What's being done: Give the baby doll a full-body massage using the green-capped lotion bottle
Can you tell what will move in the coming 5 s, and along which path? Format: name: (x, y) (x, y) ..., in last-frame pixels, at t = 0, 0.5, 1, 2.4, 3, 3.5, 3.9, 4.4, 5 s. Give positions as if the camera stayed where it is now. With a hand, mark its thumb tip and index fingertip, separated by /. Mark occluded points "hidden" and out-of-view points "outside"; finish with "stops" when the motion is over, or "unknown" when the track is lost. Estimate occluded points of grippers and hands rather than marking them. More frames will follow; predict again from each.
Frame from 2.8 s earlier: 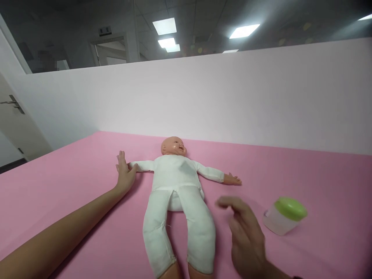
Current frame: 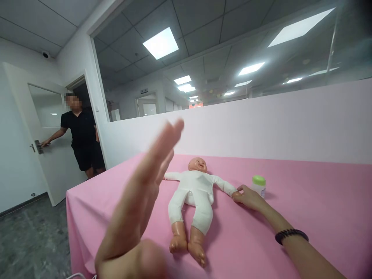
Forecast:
baby doll in white suit: (194, 188) (193, 189) (192, 196) (199, 198) stops
left hand: (179, 232)/(166, 155) (181, 245)/(171, 218) (157, 233)/(152, 215) (149, 223)/(141, 215) (177, 205)/(171, 196) (152, 240)/(146, 227) (181, 203)/(176, 195) (167, 230)/(160, 216) (174, 212)/(167, 202)
right hand: (234, 197)/(237, 192) (231, 189)/(237, 184) (236, 168)/(239, 165) (237, 173)/(243, 171) (213, 183)/(210, 168) (242, 176)/(246, 176) (213, 183)/(212, 167) (232, 174)/(243, 167) (215, 179)/(219, 166)

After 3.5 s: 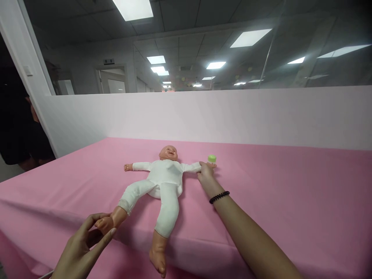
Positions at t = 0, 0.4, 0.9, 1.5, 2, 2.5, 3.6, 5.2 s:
left hand: (113, 228)/(108, 216) (146, 186)/(141, 178) (130, 214)/(123, 202) (138, 195)/(132, 187) (138, 202)/(131, 194) (124, 227)/(113, 216) (126, 236)/(115, 228) (142, 192)/(134, 184)
right hand: (200, 156)/(202, 156) (177, 164)/(177, 150) (193, 155)/(202, 149) (180, 160)/(183, 149) (185, 157)/(191, 148) (196, 154)/(203, 151) (199, 155)/(201, 154) (174, 165)/(174, 154)

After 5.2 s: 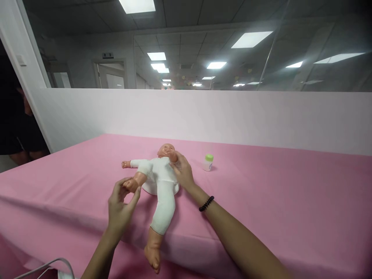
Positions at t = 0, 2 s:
left hand: (139, 188)/(131, 181) (133, 156)/(129, 154)
right hand: (172, 163)/(172, 152) (207, 157)/(202, 159)

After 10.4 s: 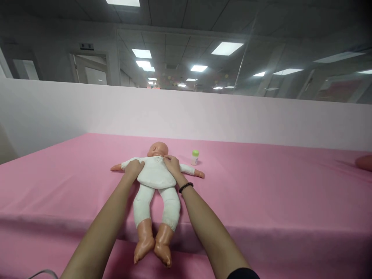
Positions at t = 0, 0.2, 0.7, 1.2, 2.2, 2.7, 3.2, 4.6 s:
left hand: (149, 161)/(145, 160) (153, 157)/(152, 156) (156, 161)/(157, 161) (156, 167)/(156, 167) unknown
right hand: (162, 157)/(163, 158) (161, 158)/(162, 158) (158, 160)/(160, 161) (155, 164)/(159, 167) unknown

